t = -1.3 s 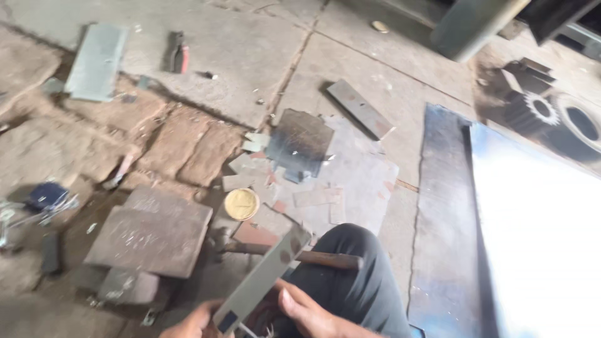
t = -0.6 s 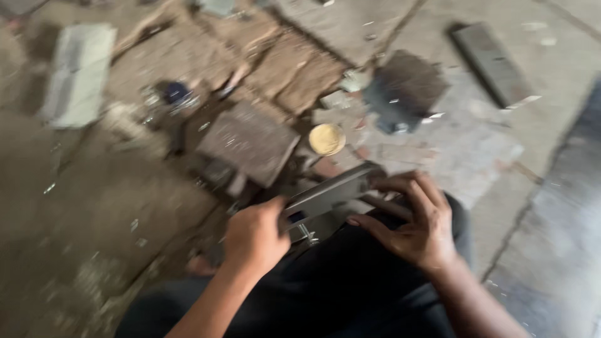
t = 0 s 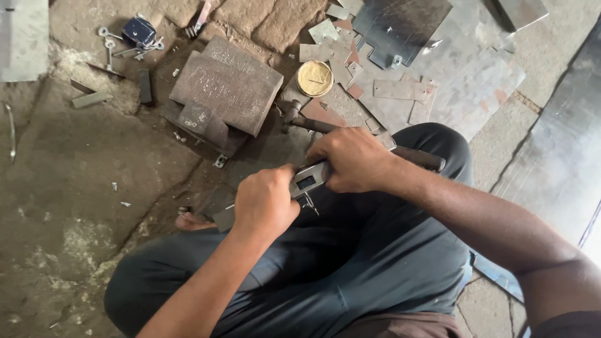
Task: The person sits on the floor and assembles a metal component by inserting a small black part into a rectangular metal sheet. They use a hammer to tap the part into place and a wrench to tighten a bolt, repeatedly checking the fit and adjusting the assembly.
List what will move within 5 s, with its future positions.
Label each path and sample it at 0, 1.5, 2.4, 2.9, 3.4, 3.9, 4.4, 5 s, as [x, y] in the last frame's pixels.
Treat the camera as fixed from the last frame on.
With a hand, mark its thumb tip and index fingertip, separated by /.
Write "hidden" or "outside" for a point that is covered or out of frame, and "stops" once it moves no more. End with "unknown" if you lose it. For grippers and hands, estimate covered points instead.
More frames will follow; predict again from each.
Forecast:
rectangular sheet-metal casing with black lock: [313, 178] [284, 131] [290, 131] [286, 134] [285, 136] [281, 134] [280, 134] [282, 141]
bunch of small silver keys: [309, 203] [307, 172] [311, 169] [308, 168] [310, 172] [310, 170] [311, 167] [312, 175]
left hand: [287, 195]/[291, 180] [276, 172]/[269, 145] [277, 170]/[270, 158] stops
right hand: [333, 174]/[314, 163] [306, 176]/[298, 195] [302, 170]/[311, 193] [311, 166]/[315, 195] [302, 172]/[303, 202] [304, 180]/[310, 177] [303, 175]/[312, 178] [313, 161]/[333, 193]

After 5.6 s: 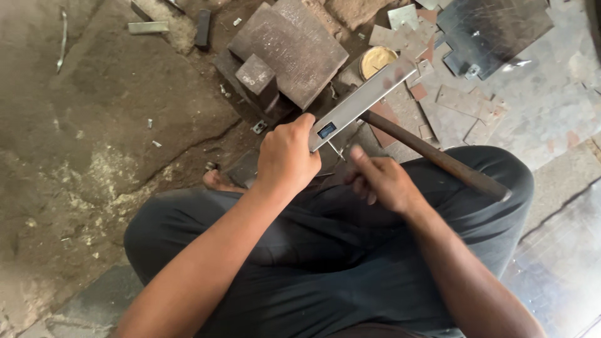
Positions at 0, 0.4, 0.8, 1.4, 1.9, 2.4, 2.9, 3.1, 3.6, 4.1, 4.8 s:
rectangular sheet-metal casing with black lock: [343, 115] [333, 112] [327, 113] [315, 123] [334, 130] [334, 130] [315, 125] [329, 142] [339, 147] [334, 146] [340, 143]
wooden-handled ball-peen hammer: [423, 148] [423, 148] [423, 148] [423, 148] [423, 148] [468, 136] [521, 173] [525, 173] [419, 99] [387, 96] [401, 104]
bunch of small silver keys: [340, 154] [325, 147] [321, 152] [318, 166] [326, 169] stops
thin steel chisel: hidden hidden hidden [365, 94] [332, 100] [323, 114] [313, 125] [316, 105] [325, 127] [326, 133] [313, 102]
left hand: [313, 143]/[309, 131] [311, 142]/[303, 120] [295, 141]/[295, 125] [290, 158]/[287, 138] [322, 139]/[321, 122] [322, 143]/[315, 133] [303, 139]/[292, 144] [308, 126]/[302, 128] [317, 135]/[309, 141] [317, 140]/[314, 147] [333, 129]/[326, 132]
right hand: [357, 150]/[349, 183] [311, 181]/[305, 176] [304, 181]/[303, 175] [348, 108]/[346, 103] [358, 101]/[368, 84] [458, 154]/[470, 137] [502, 206]/[485, 195] [499, 199]/[484, 193] [383, 134]/[403, 103] [365, 114]/[385, 106] [380, 124]/[395, 118]

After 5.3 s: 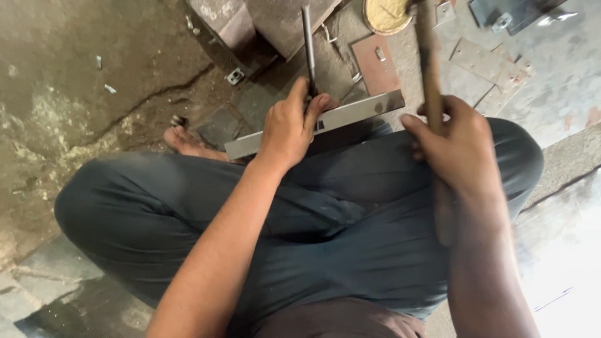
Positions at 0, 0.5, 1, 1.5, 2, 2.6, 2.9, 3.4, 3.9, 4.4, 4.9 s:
wooden-handled ball-peen hammer: [433, 99] [440, 135] [457, 122] [460, 97] [475, 61] [506, 40] [539, 14] [552, 17] [508, 21] outside [512, 5]
thin steel chisel: [310, 61] [321, 77] [317, 76] [321, 77] [321, 75] [321, 74] [322, 74] [314, 73] [316, 73] [327, 77] [316, 73]
left hand: [325, 96]/[310, 100] [331, 110]/[319, 112] [330, 107]/[314, 112] [331, 106]/[316, 110] [332, 105]/[316, 110] [333, 105]/[316, 110] [334, 109]/[316, 115] [329, 100]/[311, 111] [331, 104]/[312, 110] [333, 108]/[315, 115] [331, 103]/[311, 112]
right hand: [406, 121]/[427, 111] [418, 189]/[425, 167] [458, 153]/[457, 81] [462, 97]/[439, 45] [443, 27]/outside outside/[427, 22] outside outside/[441, 6] outside/[436, 12] outside outside/[443, 16]

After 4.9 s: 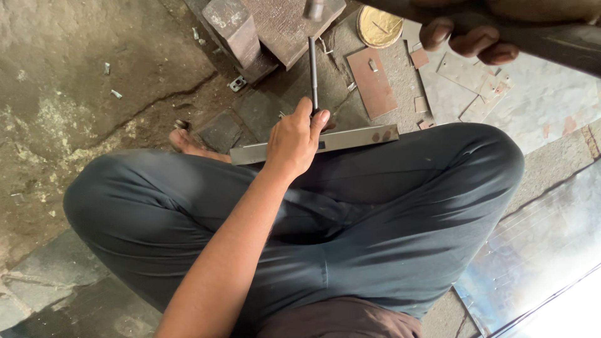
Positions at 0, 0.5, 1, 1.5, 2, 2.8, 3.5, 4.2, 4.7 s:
wooden-handled ball-peen hammer: [484, 23] [474, 14] [466, 77] [484, 35] [470, 31] [484, 47] [534, 42] [474, 76] [451, 67]
thin steel chisel: [314, 83] [316, 82] [321, 89] [308, 83] [314, 83] [308, 84] [311, 83] [307, 84] [315, 98]
right hand: outside/[428, 34] outside/[393, 6] [424, 70]/[404, 58] [435, 14]/[423, 26] [436, 13]/[415, 19] [456, 21]/[453, 43] [435, 20]/[411, 13] [437, 49]/[387, 15] [427, 49]/[428, 53]

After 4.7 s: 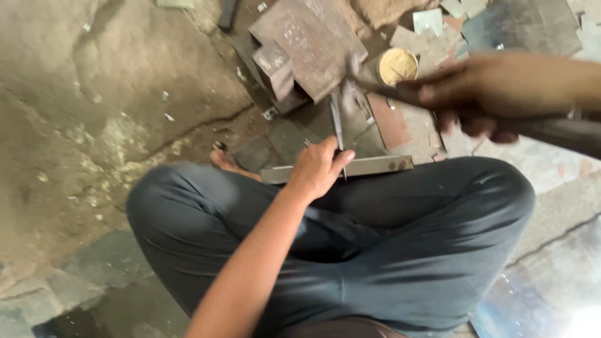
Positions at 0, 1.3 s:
rectangular sheet-metal casing with black lock: [351, 168] [335, 170]
thin steel chisel: [339, 131] [132, 80]
left hand: [352, 149]/[339, 147] [138, 84]/[114, 87]
right hand: [439, 95]/[441, 98] [337, 183]/[328, 156]

